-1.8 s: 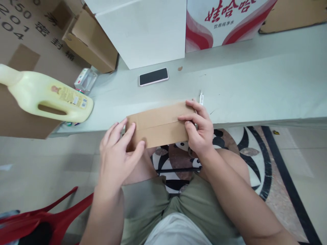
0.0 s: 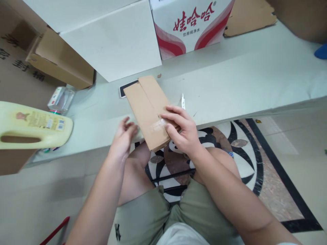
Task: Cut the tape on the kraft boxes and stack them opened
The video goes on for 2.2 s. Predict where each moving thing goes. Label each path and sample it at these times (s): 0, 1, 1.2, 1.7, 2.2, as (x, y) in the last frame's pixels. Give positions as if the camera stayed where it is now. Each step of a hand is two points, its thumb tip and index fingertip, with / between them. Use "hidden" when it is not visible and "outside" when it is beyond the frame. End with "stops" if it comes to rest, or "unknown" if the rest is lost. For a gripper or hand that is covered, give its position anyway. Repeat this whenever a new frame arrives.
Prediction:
small brown kraft box: (149, 112) (150, 123) (153, 123) stops
white utility knife: (183, 103) (181, 109) (180, 111) (206, 130) (160, 165)
right hand: (166, 124)/(159, 117) (175, 121)/(177, 119) (177, 120)/(178, 117) (195, 135)/(192, 124) (159, 163)/(152, 164)

